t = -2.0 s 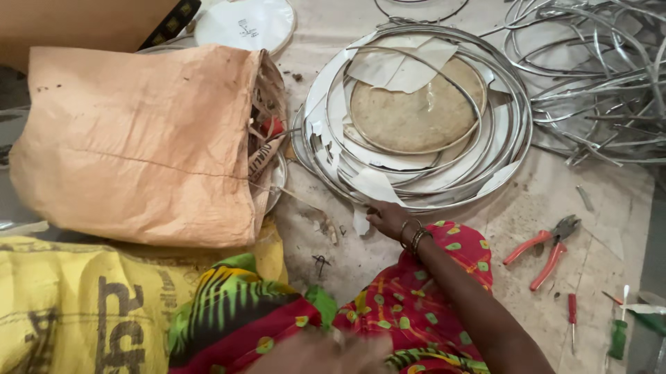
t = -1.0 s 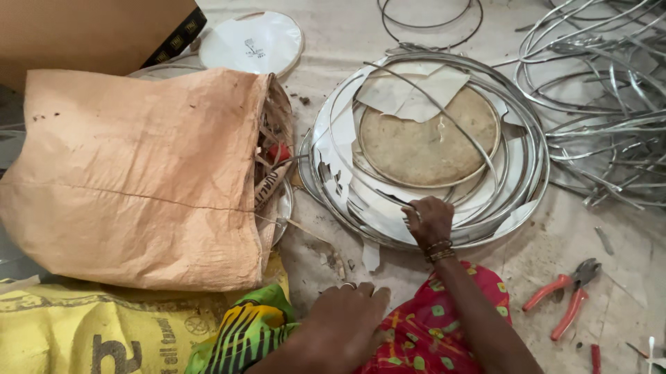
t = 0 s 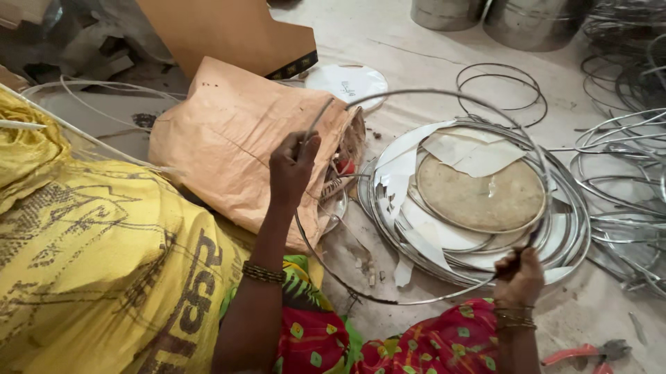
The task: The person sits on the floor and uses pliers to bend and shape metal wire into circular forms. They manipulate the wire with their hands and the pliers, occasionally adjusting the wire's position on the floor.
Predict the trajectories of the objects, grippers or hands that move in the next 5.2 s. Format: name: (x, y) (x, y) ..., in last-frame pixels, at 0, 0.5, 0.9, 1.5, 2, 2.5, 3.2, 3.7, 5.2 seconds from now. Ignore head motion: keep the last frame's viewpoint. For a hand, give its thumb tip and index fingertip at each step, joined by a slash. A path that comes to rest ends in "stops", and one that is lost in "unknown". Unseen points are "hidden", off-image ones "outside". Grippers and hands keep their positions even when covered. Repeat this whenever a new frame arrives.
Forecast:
open silver metal hoop: (421, 195) (395, 267) (402, 278) (394, 268) (412, 264) (428, 266) (432, 223) (424, 220) hidden
left hand: (315, 141)/(315, 139) (341, 185)/(346, 177) (361, 204)/(368, 191) (396, 206)/(401, 184) (408, 219)/(409, 205) (414, 230)/(413, 217) (338, 224)/(341, 219) (328, 221)/(328, 218) unknown
right hand: (533, 249)/(519, 251) (501, 254)/(487, 250) (477, 234)/(489, 212) (435, 229)/(439, 216) (465, 231)/(469, 220) (495, 245)/(494, 237) (413, 259)/(406, 239) (400, 253)/(393, 234) outside

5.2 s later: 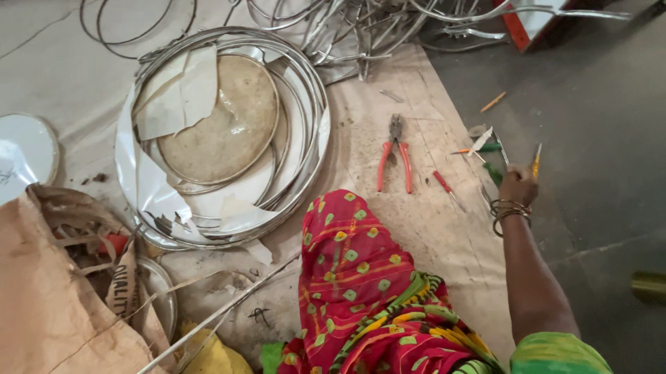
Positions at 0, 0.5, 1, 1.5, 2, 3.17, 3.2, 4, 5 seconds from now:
open silver metal hoop: hidden (220, 309) (208, 337) (183, 337) (154, 355) (141, 372) (139, 373) (153, 360) (154, 360)
small red-handled screwdriver: (448, 190) (399, 208) (311, 241) (110, 315) outside outside outside outside outside
right hand: (511, 164)/(510, 162) (429, 177)/(438, 165) (362, 144)/(351, 137) (179, 279)/(166, 274) (112, 354)/(76, 351) (101, 350)/(82, 340) (100, 350)/(81, 339) (104, 335)/(90, 324) (103, 339)/(85, 326)

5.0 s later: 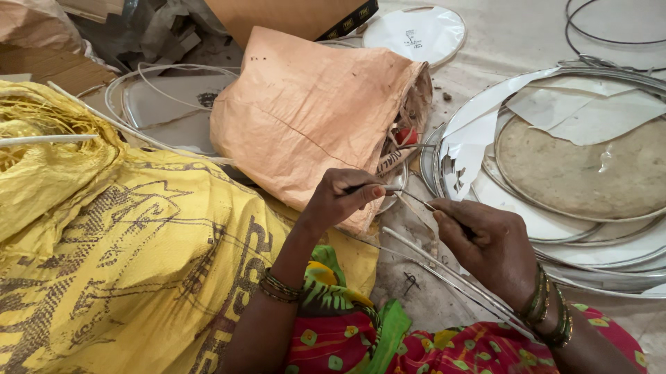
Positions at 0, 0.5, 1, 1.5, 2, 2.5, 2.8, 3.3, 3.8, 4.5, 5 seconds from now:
open silver metal hoop: (421, 256) (421, 257) (421, 258) (420, 261) (422, 265) (423, 270) (417, 273) (417, 279) stops
left hand: (383, 191)/(384, 190) (382, 189)/(384, 189) (382, 190)/(384, 187) (384, 187)/(387, 184) (392, 182)/(396, 174) (389, 184)/(391, 176) (392, 188)/(394, 179) (395, 189)/(395, 179) (390, 189)/(391, 178) (393, 194)/(391, 180) (393, 197)/(390, 189)

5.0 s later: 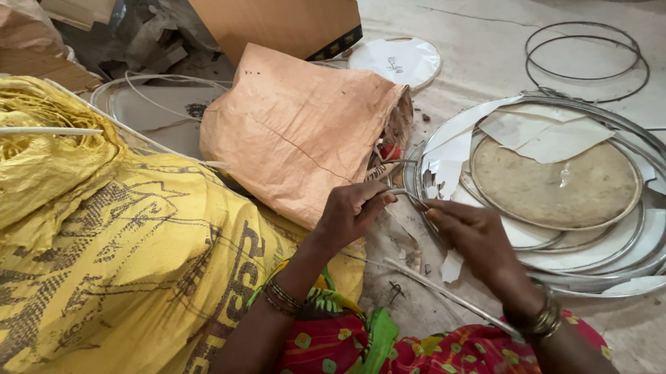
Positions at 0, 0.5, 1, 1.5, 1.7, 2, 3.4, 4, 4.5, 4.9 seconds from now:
open silver metal hoop: (414, 276) (419, 277) (422, 273) (422, 275) (418, 273) (410, 270) (412, 264) (415, 263) (409, 261) (407, 262)
small red-handled screwdriver: (428, 213) (432, 215) (425, 225) (434, 235) (429, 235) (418, 232) (409, 222) (415, 217) (411, 210) (408, 211)
left hand: (390, 198)/(387, 190) (389, 199)/(391, 194) (379, 210)/(381, 198) (368, 213)/(377, 206) (369, 219)/(373, 216) (359, 219)/(368, 220) (367, 216)/(382, 204) (369, 206)/(378, 194) (366, 203)/(378, 190) (370, 208)/(377, 197)
right hand: (432, 215)/(422, 206) (436, 218)/(427, 207) (428, 235)/(420, 228) (430, 244)/(422, 220) (428, 246)/(419, 223) (425, 248)/(412, 222) (421, 243)/(406, 214) (419, 230)/(412, 206) (419, 226)/(410, 204) (422, 225)/(407, 205)

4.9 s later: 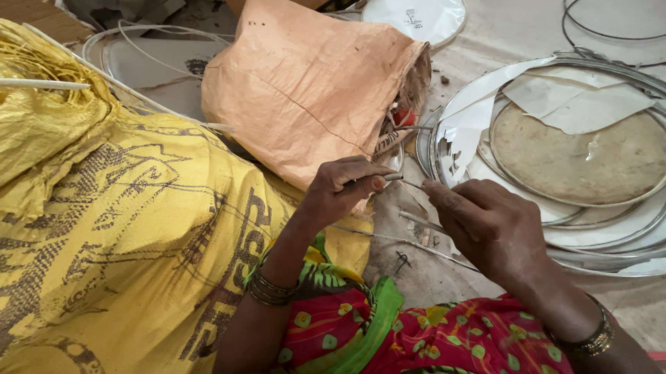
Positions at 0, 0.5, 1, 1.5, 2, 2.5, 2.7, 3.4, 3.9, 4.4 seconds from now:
open silver metal hoop: (418, 242) (420, 243) (413, 247) (407, 248) (413, 248) (408, 244) (415, 245) (425, 252) (444, 238) (447, 232)
small red-handled screwdriver: (425, 189) (421, 185) (417, 184) (417, 191) (419, 196) (420, 190) (425, 195) (455, 200) (480, 192) (462, 184)
left hand: (381, 184)/(389, 172) (380, 182)/(388, 173) (377, 187)/(389, 176) (376, 192)/(388, 183) (379, 196)/(391, 187) (379, 189)/(392, 175) (388, 194)/(401, 183) (395, 183)/(402, 192) (412, 174)/(421, 163) (405, 167)/(416, 160)
right hand: (439, 205)/(423, 183) (448, 202)/(422, 179) (446, 192)/(426, 180) (438, 201)/(427, 187) (440, 207)/(429, 196) (436, 201)/(428, 187) (435, 204)/(429, 190) (454, 214)/(449, 199) (488, 208)/(478, 183) (478, 205)/(466, 180)

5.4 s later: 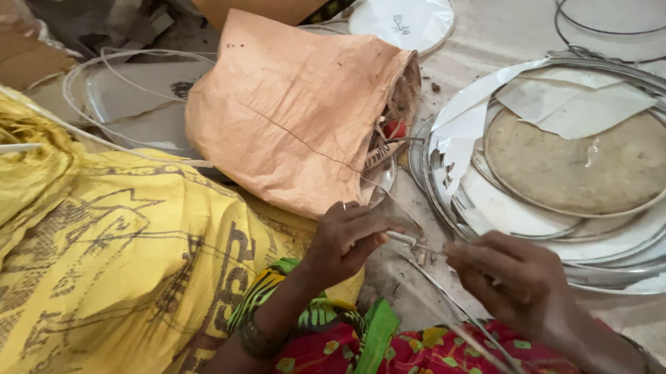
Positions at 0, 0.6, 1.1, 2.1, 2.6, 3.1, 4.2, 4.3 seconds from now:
open silver metal hoop: (432, 286) (425, 274) (439, 298) (434, 295) (419, 284) (413, 279) (409, 270) (409, 273)
small red-handled screwdriver: (443, 252) (448, 260) (453, 257) (449, 244) (456, 238) (414, 236) (408, 226) (407, 223)
left hand: (387, 234)/(398, 220) (392, 247)/(404, 235) (390, 248)/(393, 238) (389, 246)/(388, 238) (358, 223)/(364, 218) (353, 213)/(358, 213) (357, 211)/(361, 207) (356, 208)/(361, 204)
right hand: (459, 264)/(449, 246) (464, 276)/(457, 257) (454, 266)/(444, 257) (458, 250)/(442, 247) (454, 248)/(440, 236) (427, 259)/(415, 227) (422, 248)/(410, 220) (423, 249)/(412, 218)

